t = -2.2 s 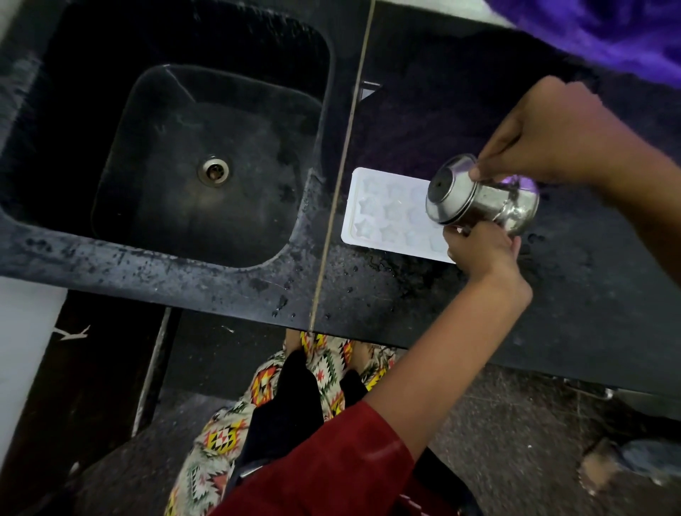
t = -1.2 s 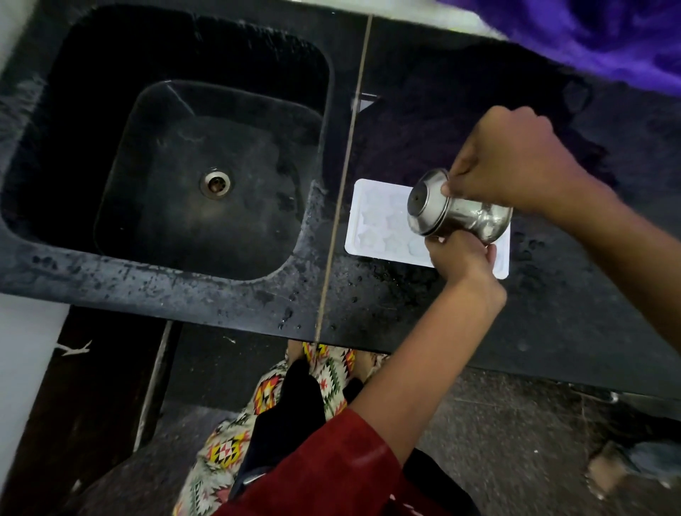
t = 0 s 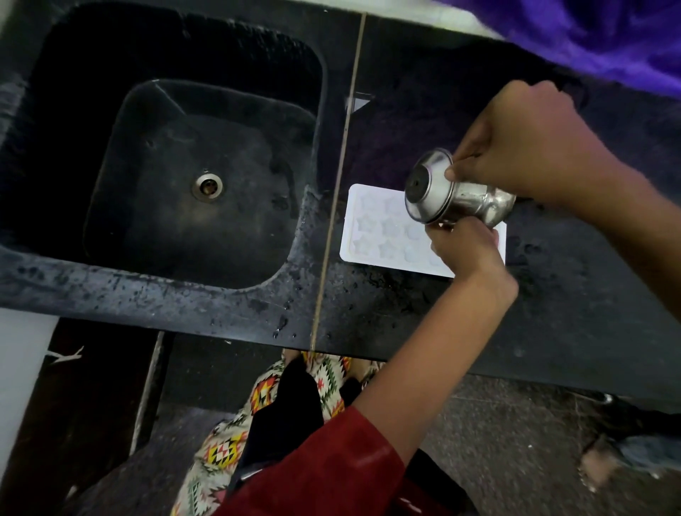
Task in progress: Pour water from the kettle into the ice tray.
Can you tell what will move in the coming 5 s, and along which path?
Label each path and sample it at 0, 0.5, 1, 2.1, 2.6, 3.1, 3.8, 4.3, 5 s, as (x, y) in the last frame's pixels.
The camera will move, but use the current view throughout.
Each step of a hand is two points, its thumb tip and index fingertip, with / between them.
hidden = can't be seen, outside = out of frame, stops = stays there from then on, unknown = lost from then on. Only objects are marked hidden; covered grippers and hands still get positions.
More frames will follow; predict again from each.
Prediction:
small steel kettle with purple lid top and handle: (458, 195) (454, 246) (459, 246) (431, 175) (409, 165) (411, 195) (412, 220) (406, 235) (423, 232)
right hand: (447, 168)/(450, 161) (446, 223)/(448, 215) (454, 233)/(457, 222) (409, 142)/(419, 121) (381, 126)/(383, 101) (384, 168)/(394, 148) (389, 200)/(398, 186) (393, 206)/(394, 195) (431, 217)/(433, 210)

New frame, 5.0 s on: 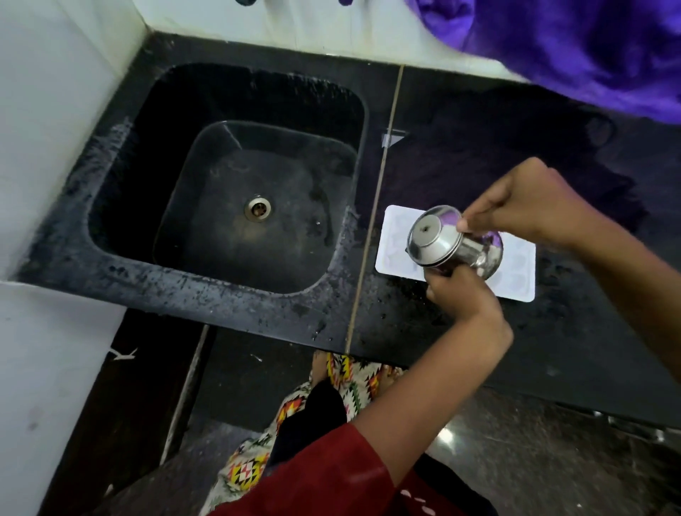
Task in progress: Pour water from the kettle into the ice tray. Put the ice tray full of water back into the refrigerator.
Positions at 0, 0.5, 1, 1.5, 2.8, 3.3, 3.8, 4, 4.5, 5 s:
small steel kettle with purple lid top and handle: (453, 244) (486, 210) (475, 115) (455, 104) (445, 127) stops
white plastic ice tray: (454, 255) (454, 255) (454, 255) (454, 255) (454, 255) (454, 255) (458, 254) (456, 254) (458, 250) (465, 236)
right hand: (460, 230)/(462, 223) (550, 201)/(526, 190) (530, 101)/(511, 101) (498, 91)/(482, 96) (509, 133)/(509, 122) (551, 278)/(550, 269) (530, 267)/(526, 260) (527, 274)/(525, 262) (536, 268)/(529, 255) (554, 256)/(549, 239)

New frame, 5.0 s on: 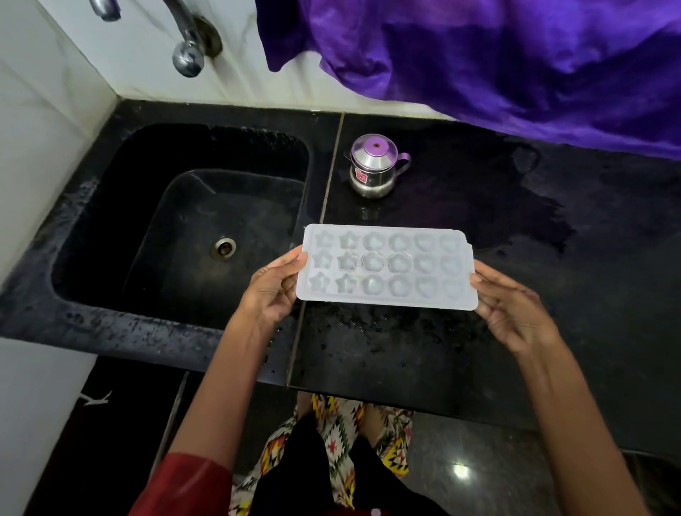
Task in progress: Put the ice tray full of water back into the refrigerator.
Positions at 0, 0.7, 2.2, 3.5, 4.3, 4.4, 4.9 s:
white plastic ice tray: (387, 266) (347, 279) (267, 292) outside hidden hidden hidden
left hand: (308, 261)/(311, 250) (259, 283)/(263, 272) (181, 340)/(180, 324) outside unknown
right hand: (468, 280)/(466, 264) (431, 281)/(428, 262) (346, 256)/(338, 235) outside outside unknown

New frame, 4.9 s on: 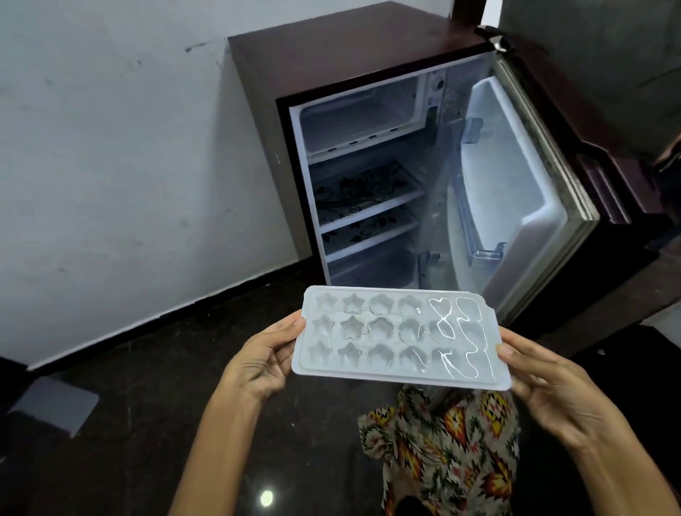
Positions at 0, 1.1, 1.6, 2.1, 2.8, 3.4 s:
white plastic ice tray: (400, 336) (368, 214) (356, 181) (364, 161) (374, 156) (379, 143)
left hand: (307, 326)/(311, 314) (304, 206)/(308, 204) (293, 181)/(297, 177) (305, 167)/(306, 164) (315, 158)/(315, 159) (324, 151)/(321, 152)
right hand: (495, 352)/(481, 328) (435, 223)/(433, 214) (418, 184)/(417, 174) (424, 157)/(421, 145) (435, 148)/(432, 140) (436, 132)/(430, 124)

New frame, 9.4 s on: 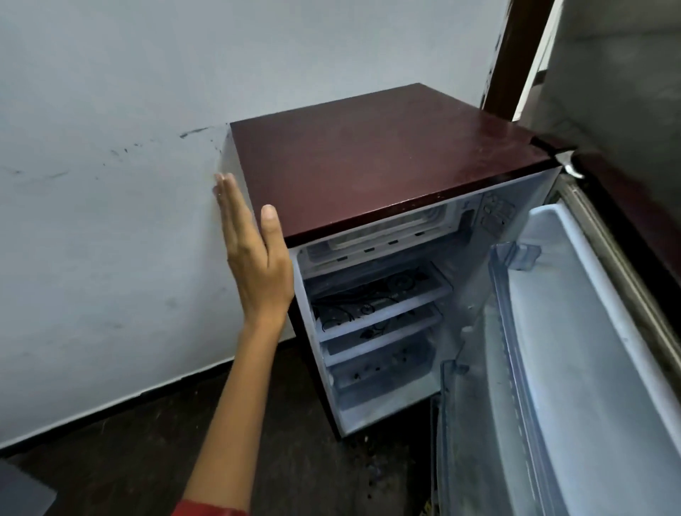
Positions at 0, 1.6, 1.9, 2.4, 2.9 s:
maroon refrigerator door: (575, 362) hidden (415, 291) (421, 281) (413, 287)

